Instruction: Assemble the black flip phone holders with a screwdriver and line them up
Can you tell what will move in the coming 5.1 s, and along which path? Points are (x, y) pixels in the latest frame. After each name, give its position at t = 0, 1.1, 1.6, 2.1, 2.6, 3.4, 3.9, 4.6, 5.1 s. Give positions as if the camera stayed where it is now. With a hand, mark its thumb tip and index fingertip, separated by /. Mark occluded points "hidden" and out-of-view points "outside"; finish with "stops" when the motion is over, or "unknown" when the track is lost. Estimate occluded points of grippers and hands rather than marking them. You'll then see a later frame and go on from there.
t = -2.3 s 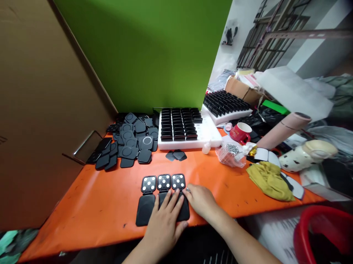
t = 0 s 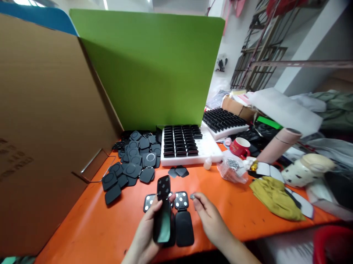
small silver screwdriver: (192, 197) (195, 216) (197, 214) (196, 217) (200, 222) (228, 193) (192, 226) hidden hidden
black flip phone holder: (163, 209) (188, 223) (188, 226) (190, 226) (194, 227) (198, 239) (192, 227) (193, 231) (191, 234)
left hand: (166, 202)/(168, 193) (185, 241)/(187, 210) (191, 237)/(185, 209) (187, 235)/(187, 210) (188, 239)/(188, 210) (197, 259)/(200, 238) (193, 245)/(186, 210) (191, 254)/(191, 217) (195, 240)/(194, 221)
right hand: (196, 201)/(190, 200) (187, 222)/(188, 221) (197, 216)/(192, 224) (196, 220)/(195, 224) (193, 232)/(197, 228) (218, 194)/(215, 203) (193, 230)/(193, 234) (201, 218)/(199, 230) (200, 225)/(196, 238)

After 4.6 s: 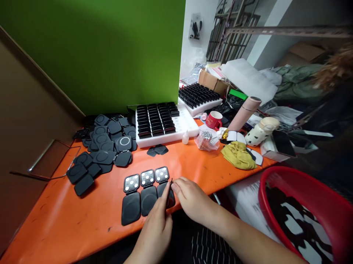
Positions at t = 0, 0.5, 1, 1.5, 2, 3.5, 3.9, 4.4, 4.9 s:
small silver screwdriver: hidden hidden hidden (185, 222) (184, 225) (182, 226) (183, 225) (185, 224) (187, 202)
black flip phone holder: (168, 197) (165, 199) (174, 222) (175, 226) (174, 228) (169, 222) (172, 221) (171, 221) (189, 211)
left hand: (170, 214)/(169, 187) (171, 203)/(171, 189) (167, 232)/(177, 210) (167, 236)/(178, 215) (166, 237)/(178, 216) (165, 230)/(174, 210) (169, 229)/(177, 209) (172, 225)/(177, 209) (184, 216)/(193, 202)
right hand: (175, 184)/(175, 194) (173, 190)/(172, 201) (179, 203)/(179, 214) (179, 207)/(181, 221) (180, 209)/(180, 224) (175, 211)/(177, 222) (178, 206)/(179, 219) (178, 209)/(179, 221) (194, 194)/(196, 206)

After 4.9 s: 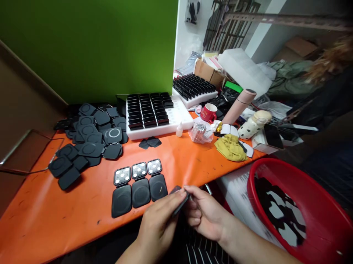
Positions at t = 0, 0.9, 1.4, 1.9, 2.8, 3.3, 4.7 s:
small silver screwdriver: (179, 193) (182, 171) (191, 165) (189, 165) (171, 173) (157, 180) (158, 194)
black flip phone holder: (179, 202) (167, 171) stops
black flip phone holder: (65, 172) (65, 172) (65, 172) (85, 175) (128, 182) (153, 188) (154, 189)
left hand: (175, 207)/(184, 194) (160, 216)/(169, 200) (101, 190)/(101, 180) unknown
right hand: (186, 186)/(187, 197) (178, 171)/(183, 176) (187, 166)/(187, 169) (188, 168)/(186, 165) (159, 185)/(160, 191) (157, 182)/(158, 185) (152, 198)/(159, 200)

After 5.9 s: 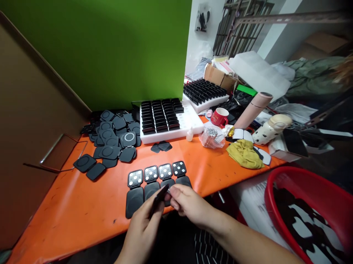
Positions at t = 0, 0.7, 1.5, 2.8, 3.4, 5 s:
small silver screwdriver: (169, 191) (175, 199) (183, 209) (206, 175) (221, 196) (202, 207)
black flip phone holder: (159, 199) (169, 210) (172, 209) (193, 172) stops
black flip phone holder: (90, 167) (90, 167) (90, 167) (90, 167) (90, 167) (24, 199)
left hand: (161, 204)/(164, 191) (165, 221)/(173, 199) (170, 213)/(176, 200) (200, 198)/(199, 176) (200, 198)/(201, 179) (1, 194)/(1, 191)
right hand: (171, 187)/(171, 202) (172, 193)/(178, 206) (177, 194)/(178, 208) (203, 174)/(206, 181) (226, 193)/(225, 195) (201, 211)/(196, 211)

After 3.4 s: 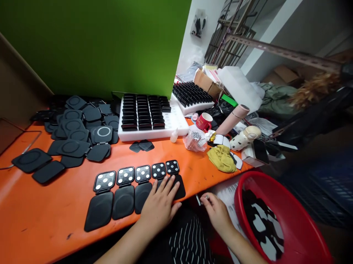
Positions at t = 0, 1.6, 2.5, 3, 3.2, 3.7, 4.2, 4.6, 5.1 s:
small silver screwdriver: (199, 200) (179, 213) (157, 203) (140, 195) (141, 203) (140, 208) (147, 196) (154, 207) (156, 223)
black flip phone holder: (40, 166) outside (136, 200) (135, 200) (135, 200) (137, 201) (142, 207) (144, 211) (138, 217)
left hand: (178, 202)/(181, 183) outside (137, 214)/(137, 187) (137, 213)/(135, 186) (138, 211)/(135, 186) (141, 211)/(138, 186) (140, 221)/(141, 191) (140, 227)/(149, 200) (133, 229)/(143, 207)
right hand: (203, 197)/(202, 199) (178, 217)/(173, 217) (139, 198)/(140, 203) (132, 211)/(141, 201) (131, 210)/(139, 207) (134, 218)/(142, 215) (149, 195)/(147, 208) (146, 207)/(150, 217) (148, 206)/(149, 221)

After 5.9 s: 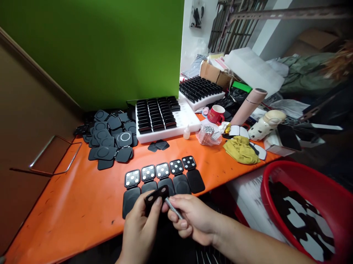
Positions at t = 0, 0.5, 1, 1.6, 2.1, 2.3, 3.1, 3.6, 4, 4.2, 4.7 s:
small silver screwdriver: (174, 209) (197, 221) (219, 172) (219, 157) (221, 156) (221, 156) (166, 180) (165, 196) (166, 196) (168, 200) (173, 194)
black flip phone holder: (157, 199) (177, 210) (206, 170) stops
black flip phone holder: (115, 154) (115, 154) (115, 154) (115, 154) (114, 152) (113, 154) (161, 186) (162, 188) (163, 189) (163, 191) (166, 201)
left hand: (160, 201)/(158, 194) (174, 218)/(181, 208) (198, 182)/(194, 165) (201, 190)/(199, 169) (118, 161)/(122, 148) (115, 159)/(119, 148) (165, 193)/(163, 175) unknown
right hand: (171, 199)/(167, 209) (182, 189)/(183, 202) (211, 173)/(212, 179) (214, 156)/(214, 160) (218, 156)/(216, 159) (218, 156)/(216, 158) (167, 182)/(167, 184) (160, 197)/(165, 198) (162, 203)/(167, 202) (163, 202)/(164, 204) (168, 196)/(171, 201)

